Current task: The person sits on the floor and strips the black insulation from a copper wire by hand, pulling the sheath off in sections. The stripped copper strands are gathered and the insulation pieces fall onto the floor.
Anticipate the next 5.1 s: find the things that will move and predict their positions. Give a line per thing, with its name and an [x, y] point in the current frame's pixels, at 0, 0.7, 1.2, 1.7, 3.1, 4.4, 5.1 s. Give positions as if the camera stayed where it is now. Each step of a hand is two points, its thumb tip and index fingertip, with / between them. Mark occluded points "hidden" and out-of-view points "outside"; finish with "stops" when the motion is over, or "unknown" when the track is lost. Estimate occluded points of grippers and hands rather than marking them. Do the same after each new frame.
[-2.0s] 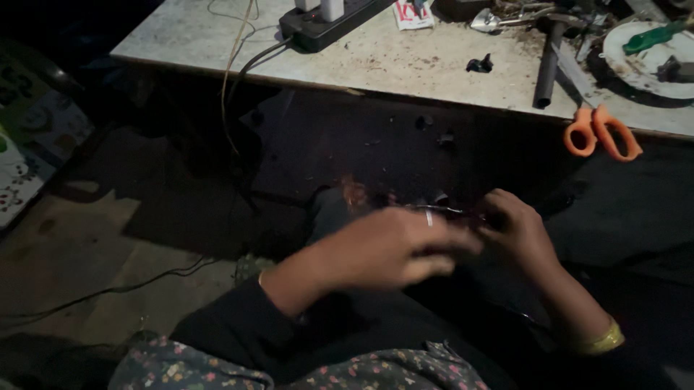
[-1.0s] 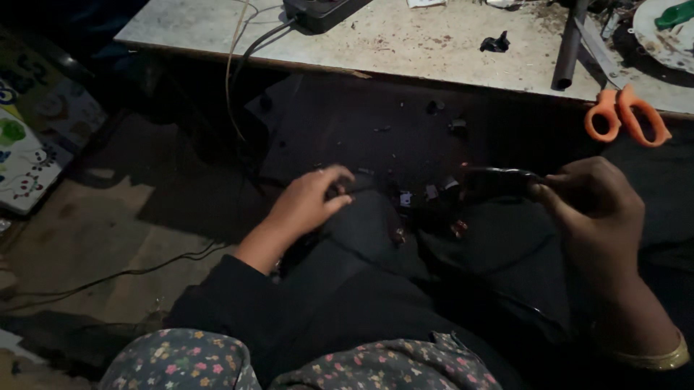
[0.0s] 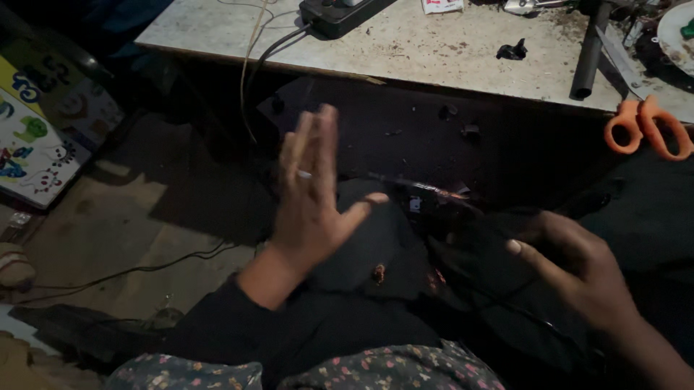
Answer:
black insulated cable with exposed copper strands: [472, 208] [461, 214] [456, 235] [453, 240] [474, 219] [444, 221] [447, 232]
left hand: [382, 201]/[326, 125] [385, 206]/[381, 210] [391, 215]/[376, 244] [406, 232]/[398, 226] [435, 303]/[455, 302] [385, 207]/[386, 209] [399, 215]/[393, 242]
right hand: [513, 253]/[523, 250] [520, 245]/[525, 237] [499, 276]/[485, 212] [483, 260]/[490, 249] [511, 230]/[517, 222] [506, 245]/[494, 228] [486, 265]/[481, 232]

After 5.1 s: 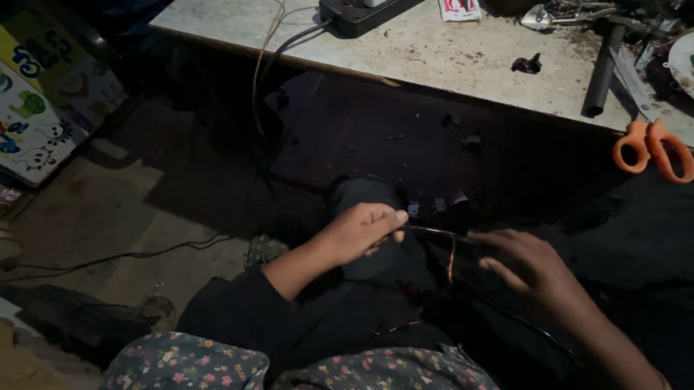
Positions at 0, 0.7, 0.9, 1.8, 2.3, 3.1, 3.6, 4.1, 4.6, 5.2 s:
black insulated cable with exposed copper strands: [450, 234] [498, 205] [473, 224] [464, 232] [475, 224] [493, 228] [472, 218] [448, 216] [436, 228] [445, 233]
left hand: [405, 214]/[396, 241] [392, 212]/[389, 161] [413, 227]/[411, 196] [399, 206]/[392, 225] [379, 175]/[374, 144] [423, 255]/[441, 260] [411, 267]/[439, 203] [396, 197]/[413, 196] [400, 194]/[417, 194] [436, 258]/[438, 256]
right hand: [485, 268]/[482, 236] [538, 239]/[528, 230] [511, 250]/[501, 245] [505, 254]/[500, 241] [508, 245]/[507, 231] [533, 226]/[530, 214] [542, 233]/[539, 222] [511, 258]/[509, 217] [468, 276]/[466, 251] [473, 255]/[455, 262]

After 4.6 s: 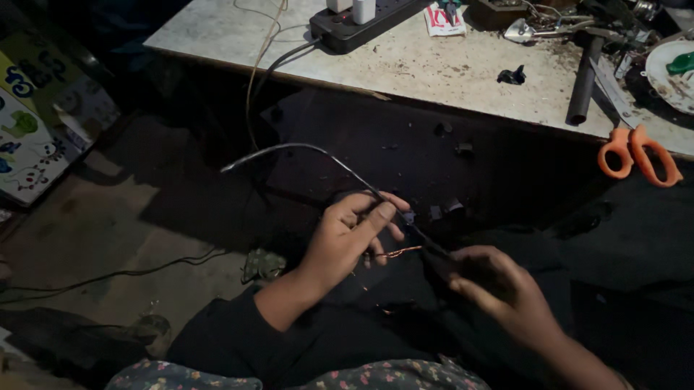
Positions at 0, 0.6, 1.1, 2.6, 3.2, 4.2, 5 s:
black insulated cable with exposed copper strands: [426, 239] [435, 244] [449, 234] [452, 250] [441, 254] [455, 237] [454, 237]
left hand: [388, 207]/[406, 206] [427, 269]/[429, 267] [426, 301]/[419, 247] [401, 243]/[397, 228] [384, 227]/[368, 243] [421, 289]/[422, 259] [402, 232]/[401, 219]
right hand: [459, 285]/[457, 260] [463, 264]/[447, 272] [475, 249]/[462, 257] [489, 264]/[478, 264] [477, 277]/[476, 259] [506, 245]/[502, 233] [517, 257]/[509, 250]

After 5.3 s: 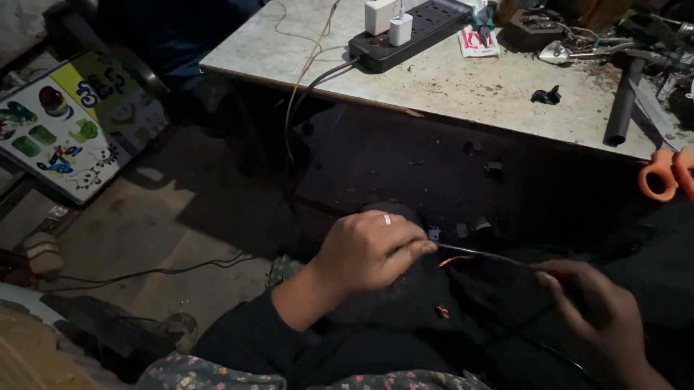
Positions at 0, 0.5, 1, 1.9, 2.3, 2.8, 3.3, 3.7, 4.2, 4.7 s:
black insulated cable with exposed copper strands: [483, 255] [467, 250] [469, 261] [462, 273] [461, 272] [472, 261] [466, 244] [474, 228] [471, 231] [464, 237]
left hand: [432, 248]/[419, 243] [423, 226]/[404, 253] [435, 242]/[419, 270] [427, 258]/[427, 250] [431, 255]/[414, 269] [448, 284]/[453, 247] [410, 227]/[411, 218] [451, 313]/[447, 278] [428, 252]/[436, 221] [419, 231]/[425, 213]
right hand: [546, 287]/[544, 274] [524, 298]/[537, 234] [509, 284]/[503, 257] [496, 298]/[487, 286] [493, 301]/[491, 295] [499, 283]/[491, 294] [506, 266]/[496, 275] [518, 254]/[504, 266] [520, 260]/[509, 276] [527, 266]/[517, 267]

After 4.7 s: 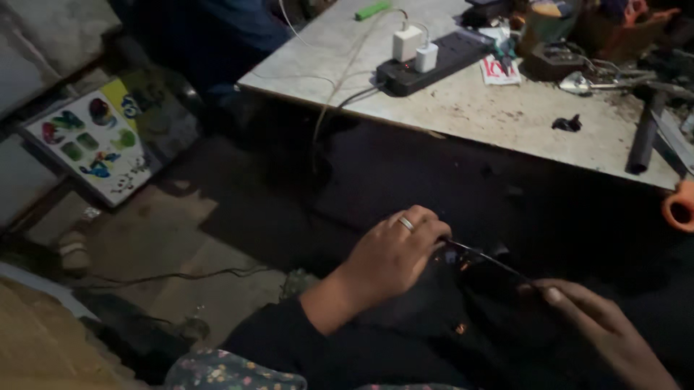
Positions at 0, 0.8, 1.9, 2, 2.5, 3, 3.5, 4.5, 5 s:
black insulated cable with exposed copper strands: [483, 256] [488, 269] [447, 256] [439, 259] [373, 272] [384, 252] [404, 246] [413, 248] [401, 250]
left hand: [437, 247]/[444, 229] [463, 270]/[463, 255] [423, 267]/[417, 253] [409, 266]/[402, 256] [329, 255]/[325, 295] [360, 284]/[354, 238] [388, 309]/[395, 303] [347, 259]/[359, 249] [347, 261]/[358, 245]
right hand: [547, 289]/[537, 291] [523, 294]/[517, 271] [493, 268]/[482, 268] [480, 268]/[474, 265] [414, 267]/[408, 271] [421, 252]/[412, 259] [435, 229]/[431, 237] [464, 231]/[455, 250] [456, 237]/[444, 210]

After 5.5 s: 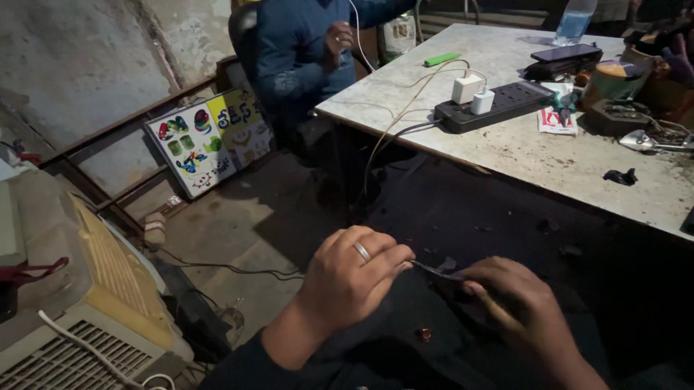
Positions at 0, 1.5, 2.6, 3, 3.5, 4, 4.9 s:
black insulated cable with exposed copper strands: [437, 272] [447, 246] [424, 274] [422, 274] [423, 270] [426, 267] [417, 267]
left hand: [407, 267]/[406, 253] [385, 249]/[396, 223] [404, 277]/[418, 261] [396, 263]/[401, 258] [393, 247]/[399, 251] [406, 257]/[421, 243] [397, 250]/[400, 257]
right hand: [467, 289]/[463, 276] [491, 257]/[480, 263] [454, 281]/[439, 289] [446, 295]/[434, 287] [447, 291]/[443, 284] [452, 285]/[440, 278] [440, 291]/[433, 286]

